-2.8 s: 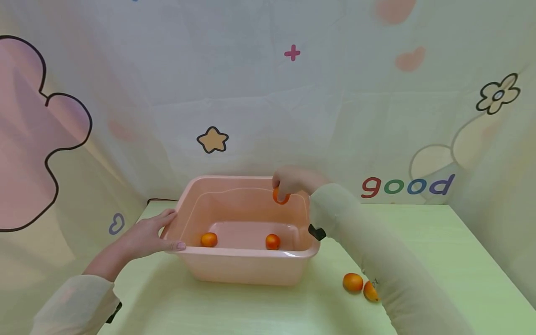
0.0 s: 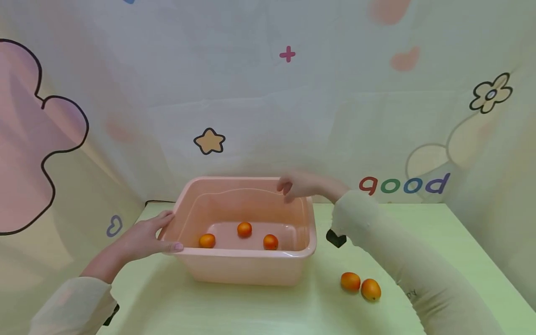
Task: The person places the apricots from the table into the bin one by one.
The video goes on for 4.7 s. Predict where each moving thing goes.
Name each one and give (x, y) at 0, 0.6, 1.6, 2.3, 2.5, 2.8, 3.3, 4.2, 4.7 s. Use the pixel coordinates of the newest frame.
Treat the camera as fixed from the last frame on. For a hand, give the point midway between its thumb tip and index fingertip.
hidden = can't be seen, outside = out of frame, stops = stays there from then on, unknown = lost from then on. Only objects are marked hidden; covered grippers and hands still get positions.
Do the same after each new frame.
orange-red apricot: (350, 282) (350, 282) (350, 282) (349, 281) (348, 273) (349, 264) (345, 238) (322, 203) (302, 197)
right hand: (282, 195) (324, 204) (342, 262) (345, 273) (343, 267) (343, 259) (340, 235) (318, 203) (301, 196)

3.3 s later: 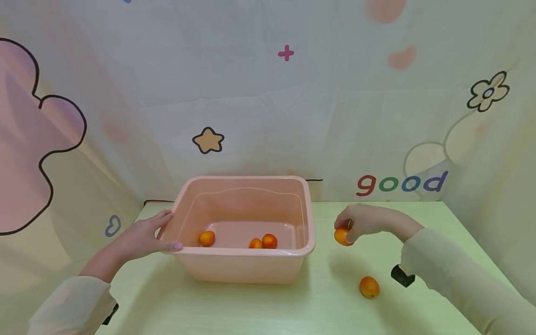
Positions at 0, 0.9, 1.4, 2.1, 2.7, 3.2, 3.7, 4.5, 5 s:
orange-red apricot: (343, 236) (321, 201) (301, 196) (275, 195) (262, 205) (255, 215) (254, 231) stops
right hand: (339, 234) (317, 202) (300, 195) (276, 194) (264, 203) (256, 211) unknown

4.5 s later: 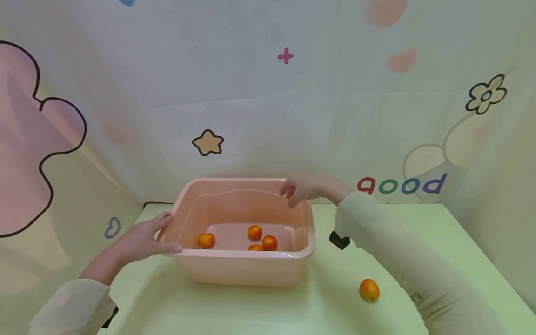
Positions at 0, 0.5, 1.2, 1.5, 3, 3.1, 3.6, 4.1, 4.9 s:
orange-red apricot: (369, 289) (369, 289) (369, 289) (369, 289) (361, 256) (359, 251) (341, 218) (318, 198) (291, 194)
right hand: (284, 200) (318, 212) (343, 248) (350, 259) (354, 252) (351, 247) (336, 216) (315, 199) (290, 195)

